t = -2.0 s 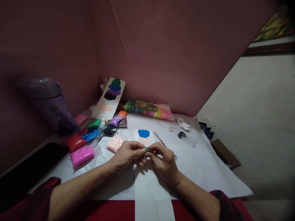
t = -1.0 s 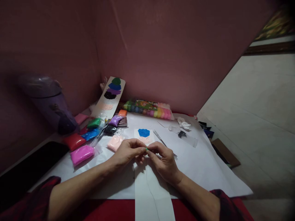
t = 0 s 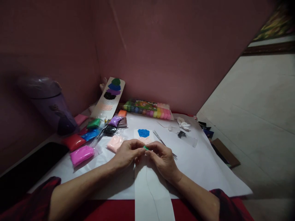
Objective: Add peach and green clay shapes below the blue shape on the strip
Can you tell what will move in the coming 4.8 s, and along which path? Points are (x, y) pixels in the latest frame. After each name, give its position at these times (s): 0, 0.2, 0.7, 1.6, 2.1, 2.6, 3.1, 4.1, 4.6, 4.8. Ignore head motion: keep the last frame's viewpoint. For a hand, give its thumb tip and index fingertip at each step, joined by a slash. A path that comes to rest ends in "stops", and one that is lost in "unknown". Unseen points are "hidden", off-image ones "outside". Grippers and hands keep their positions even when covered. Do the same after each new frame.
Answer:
left hand: (148, 149)/(146, 150) (147, 148)/(145, 151) (146, 142)/(144, 141) (145, 141)/(143, 143) (148, 147)/(147, 151) (147, 147)/(144, 151) (147, 147)/(147, 145) (149, 147)/(146, 148) stops
right hand: (147, 151)/(146, 149) (147, 150)/(146, 150) (149, 147)/(149, 144) (150, 145)/(151, 144) (147, 151)/(147, 151) (149, 148)/(150, 149) (148, 149)/(145, 144) (150, 151)/(148, 148) (149, 152)/(146, 151) (149, 152)/(147, 147)

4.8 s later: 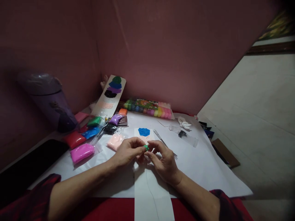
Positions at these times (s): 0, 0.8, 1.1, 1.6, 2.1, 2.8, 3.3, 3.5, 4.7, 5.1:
small piece of green clay: (146, 147) (147, 149) (146, 148) (149, 141) (146, 147) (148, 143) (146, 147) (146, 146) (149, 149) (149, 149)
left hand: (150, 148)/(146, 149) (149, 146)/(146, 147) (150, 149)/(147, 146) (145, 143)/(144, 143) (149, 148)/(145, 149) (147, 144)/(145, 141) (148, 148)/(147, 150) (148, 146)/(146, 150) (150, 149)/(149, 151) (149, 145)/(147, 153)
right hand: (150, 151)/(148, 145) (150, 151)/(146, 149) (150, 150)/(147, 151) (154, 142)/(154, 143) (148, 152)/(147, 149) (152, 143)/(152, 142) (148, 149)/(148, 149) (148, 147)/(150, 149) (149, 150)/(148, 151) (150, 151)/(147, 149)

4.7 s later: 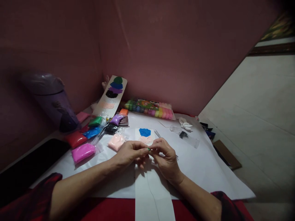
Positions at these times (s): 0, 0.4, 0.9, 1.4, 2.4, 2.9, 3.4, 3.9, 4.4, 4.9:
left hand: (151, 149)/(150, 152) (150, 146)/(148, 154) (149, 144)/(150, 152) (149, 146)/(148, 143) stops

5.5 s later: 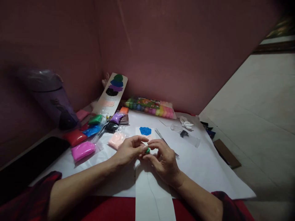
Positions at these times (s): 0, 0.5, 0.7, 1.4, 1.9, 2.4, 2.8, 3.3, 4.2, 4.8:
small piece of green clay: (148, 150) (156, 139) (153, 140) (147, 147) stops
silver metal sculpting tool: (163, 139) (163, 139) (163, 139) (163, 139) (163, 139) (163, 139) (163, 139) (163, 139) (164, 140) (174, 130)
left hand: (150, 146)/(149, 142) (147, 142)/(148, 140) (151, 163)/(150, 167) (164, 177)/(160, 167) (157, 174)/(159, 168) (156, 172)/(158, 168) (157, 172)/(158, 168) (159, 172)/(158, 167) (159, 176)/(158, 167) (160, 176)/(158, 166)
right hand: (148, 153)/(148, 149) (156, 142)/(155, 140) (154, 141)/(152, 140) (148, 145)/(146, 145) (153, 151)/(145, 142) (153, 152)/(144, 142) (153, 151)/(144, 140) (151, 155)/(144, 142) (168, 144)/(167, 144) (165, 133)/(169, 135)

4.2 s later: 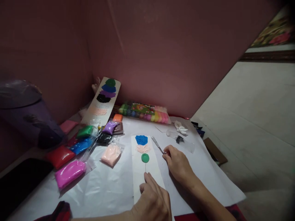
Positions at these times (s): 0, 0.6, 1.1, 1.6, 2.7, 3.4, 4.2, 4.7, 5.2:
silver metal sculpting tool: (162, 152) (174, 144) (166, 143) (162, 142) (165, 141) (161, 142) stops
right hand: (166, 154)/(165, 154) (164, 145)/(167, 146) (157, 142)/(160, 145) (150, 147)/(153, 149) (156, 148)/(158, 148) (151, 149)/(152, 149) (155, 146)/(157, 145) (152, 146)/(153, 147) (152, 147)/(153, 147)

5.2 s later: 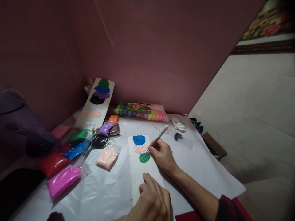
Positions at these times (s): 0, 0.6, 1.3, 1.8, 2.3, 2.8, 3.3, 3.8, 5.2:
silver metal sculpting tool: (158, 139) (160, 137) (159, 140) (159, 139) (161, 139) (160, 140) (159, 140) (161, 139) (163, 144)
right hand: (149, 146)/(150, 147) (152, 143)/(153, 144) (149, 146)/(151, 147) (150, 146)/(151, 146) (154, 143)/(154, 144) (151, 146)/(152, 146) (152, 146)/(152, 147) (155, 144)/(154, 145) (154, 150)/(155, 150)

